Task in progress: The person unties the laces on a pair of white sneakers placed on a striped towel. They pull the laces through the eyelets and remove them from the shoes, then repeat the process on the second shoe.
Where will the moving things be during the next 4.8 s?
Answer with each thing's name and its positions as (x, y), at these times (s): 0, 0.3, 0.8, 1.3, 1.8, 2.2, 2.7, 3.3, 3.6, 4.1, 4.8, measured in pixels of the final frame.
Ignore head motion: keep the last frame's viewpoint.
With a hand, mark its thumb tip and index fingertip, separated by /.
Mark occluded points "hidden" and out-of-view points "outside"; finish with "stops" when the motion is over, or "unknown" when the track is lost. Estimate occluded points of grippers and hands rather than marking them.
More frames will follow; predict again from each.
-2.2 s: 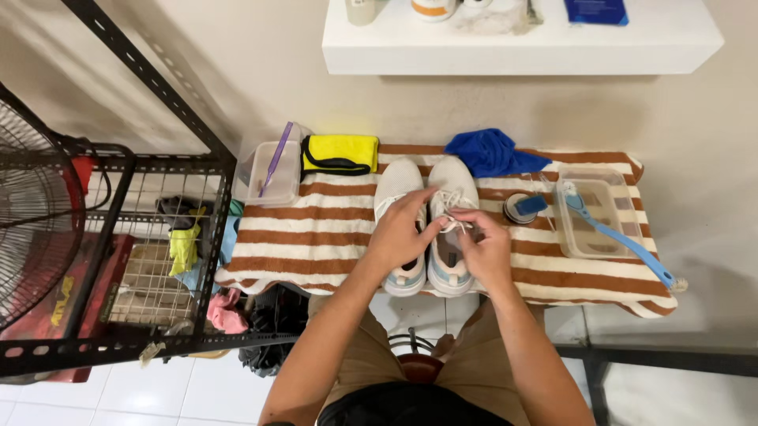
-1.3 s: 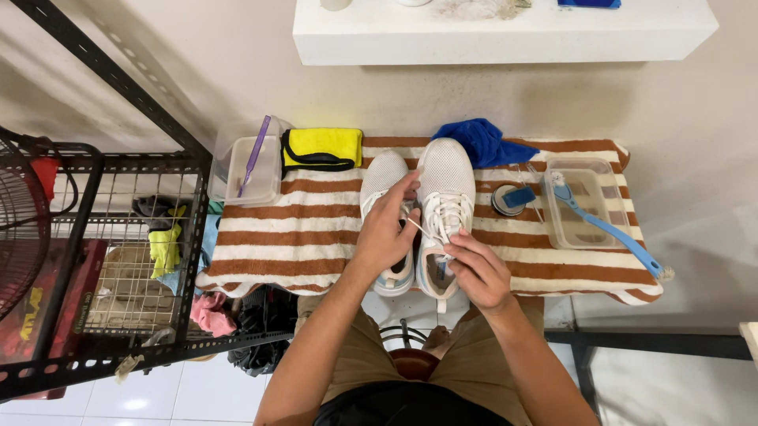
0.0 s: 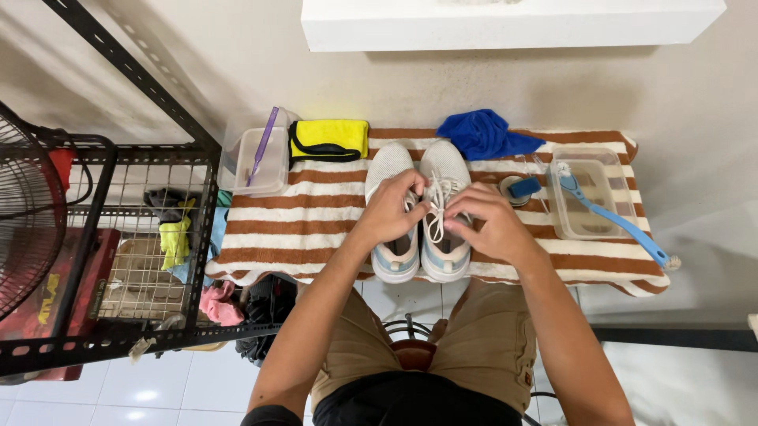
left hand: (429, 205)/(421, 193) (423, 210)/(434, 189) (394, 218)/(395, 181) (433, 204)/(432, 198) (426, 202)/(432, 193) (428, 203)/(430, 199) (430, 203)/(432, 196) (425, 199)/(427, 191) (431, 200)/(429, 192) (439, 204)/(436, 199) (437, 200)/(440, 194)
right hand: (444, 223)/(444, 220) (447, 225)/(451, 223) (464, 184)/(453, 189) (452, 204)/(453, 188) (465, 199)/(462, 199) (455, 224)/(454, 215) (472, 191)/(469, 191) (457, 210)/(453, 215) (455, 216)/(454, 218) (470, 202)/(466, 193) (445, 222)/(441, 221)

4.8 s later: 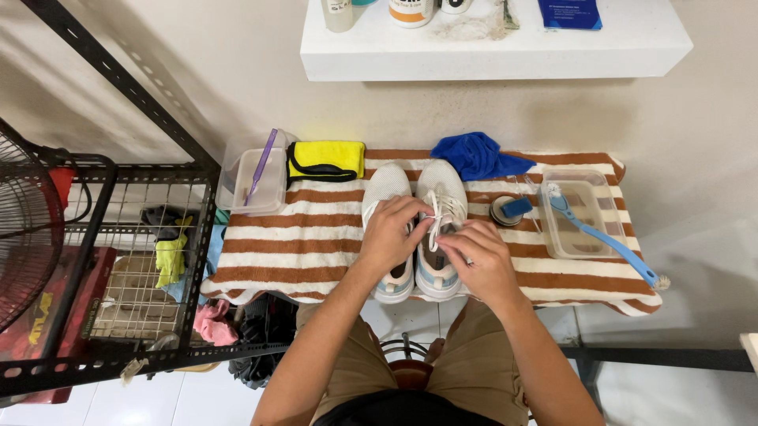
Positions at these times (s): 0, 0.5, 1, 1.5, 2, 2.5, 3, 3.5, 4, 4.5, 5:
white shoelace: (441, 214) (448, 223) (438, 215) (440, 213) (450, 211) (448, 216) (448, 215) (465, 222) (460, 214) (461, 225) (464, 219)
left hand: (431, 221)/(434, 215) (431, 220)/(430, 217) (427, 220)/(433, 214) (366, 180)/(372, 170) (443, 238)/(443, 201) (427, 240)/(437, 218) (426, 238)/(435, 220) (460, 231)/(461, 230) (445, 208)/(442, 209) (459, 222)/(457, 228) (451, 233)/(454, 233)
right hand: (438, 242)/(435, 242) (476, 305)/(490, 300) (445, 232)/(451, 197) (557, 176)/(541, 188) (458, 232)/(461, 205) (466, 238)/(464, 238) (462, 228)/(461, 224) (468, 239)/(471, 243) stops

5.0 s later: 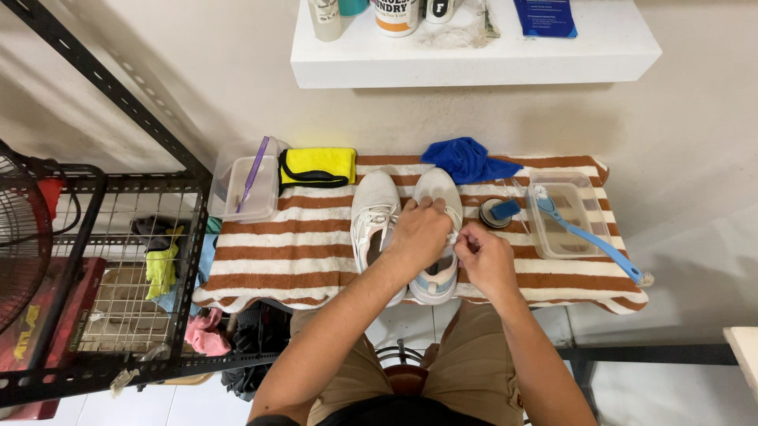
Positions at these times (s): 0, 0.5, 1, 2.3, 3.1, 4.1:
white shoelace: (454, 221) (453, 228) (444, 224) (431, 223) (436, 215) (439, 218)
left hand: (442, 235)/(444, 235) (447, 231)/(442, 239) (459, 241)/(460, 250) (417, 244)/(418, 213) (422, 244)/(417, 225) (420, 239)/(414, 227)
right hand: (460, 241)/(459, 246) (457, 243)/(458, 246) (457, 243)/(459, 245) (439, 240)/(432, 233) (443, 209)/(440, 217) (457, 219)/(448, 225)

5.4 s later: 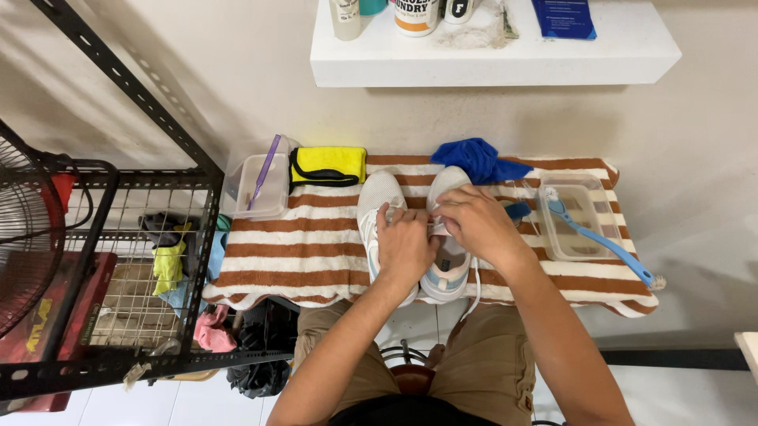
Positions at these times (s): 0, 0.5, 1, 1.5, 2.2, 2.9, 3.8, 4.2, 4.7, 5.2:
white sneaker with blue and pink heel: (447, 234) (447, 234) (449, 233) (449, 234) (448, 233) (448, 209) (452, 210) (455, 213) stops
white shoelace: (439, 219) (438, 217) (454, 215) (449, 224) (449, 227) (452, 208) (470, 209) (464, 216) (453, 218) (461, 222)
left hand: (435, 238)/(426, 222) (434, 235)/(422, 216) (430, 237)/(428, 219) (432, 237)/(443, 221) (437, 222)/(437, 214) (446, 156)/(429, 176) (450, 165)/(451, 166) (461, 183)/(440, 168) (467, 155)/(471, 133) (472, 155)/(478, 137)
right hand: (448, 222)/(444, 221) (444, 237)/(453, 239) (475, 238)/(474, 251) (479, 301)/(454, 290) (458, 225)/(449, 222) (471, 204)/(467, 214) (484, 209)/(492, 223) (474, 214)/(497, 235) (470, 223)/(470, 226) (484, 226)/(496, 242)

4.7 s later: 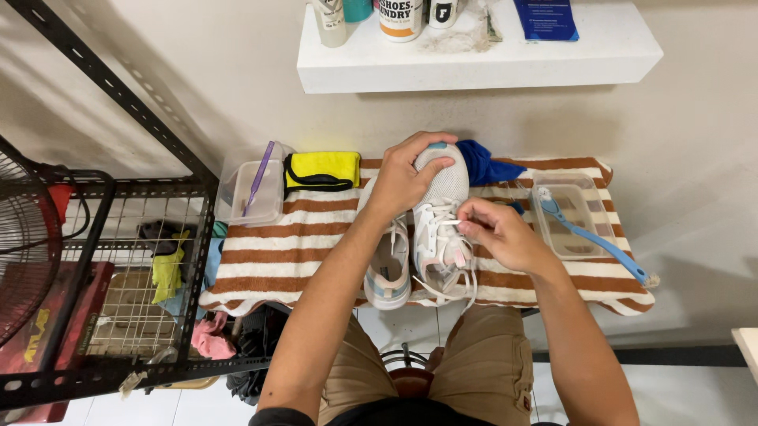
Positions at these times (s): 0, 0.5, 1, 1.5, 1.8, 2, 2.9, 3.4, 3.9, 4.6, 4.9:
white shoelace: (443, 221) (451, 225) (454, 229) (454, 227) (456, 228) (453, 230) (454, 240) (447, 233) (442, 227) stops
left hand: (454, 158)/(458, 137) (459, 159)/(464, 140) (461, 160)/(467, 142) (455, 160)/(460, 143) (458, 163)/(463, 147) (450, 161)/(454, 144) (450, 164)/(454, 147) (462, 173)/(467, 145) (434, 234)/(430, 233) (433, 231)/(428, 248) (438, 244)/(435, 248)
right hand: (460, 226)/(460, 229) (473, 229)/(486, 244) (498, 230)/(493, 253) (494, 231)/(508, 260) (503, 223)/(522, 255) (512, 231)/(496, 237) (523, 200)/(519, 197) (457, 207)/(477, 166) (473, 186)/(476, 172) (467, 185)/(475, 171) (475, 184)/(481, 170)

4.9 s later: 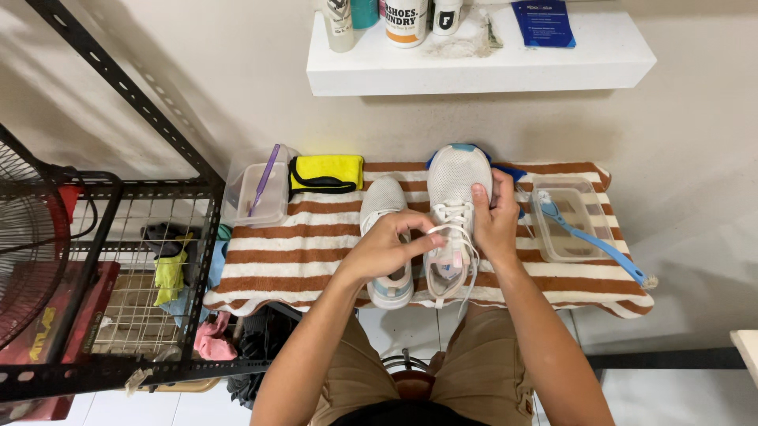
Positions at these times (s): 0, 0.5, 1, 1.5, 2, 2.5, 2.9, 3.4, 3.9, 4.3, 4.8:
white shoelace: (447, 227) (441, 228) (442, 228) (462, 234) (455, 229) (452, 222) (456, 225) (466, 224) (477, 221) (481, 218) (470, 226)
left hand: (443, 241)/(440, 245) (421, 220)/(411, 246) (407, 234)/(399, 263) (445, 350)/(454, 347) (460, 181)/(442, 161) (452, 172)/(435, 170) (456, 176)/(442, 168) (452, 174)/(439, 168) stops
right hand: (478, 184)/(484, 171) (486, 186)/(494, 174) (491, 183)/(495, 173) (488, 184)/(494, 173) (479, 190)/(489, 162) (459, 222)/(464, 222) (471, 225)/(473, 235) (491, 239)/(501, 251) (552, 239)/(530, 247) (627, 260)/(562, 250) (512, 223)/(499, 232)

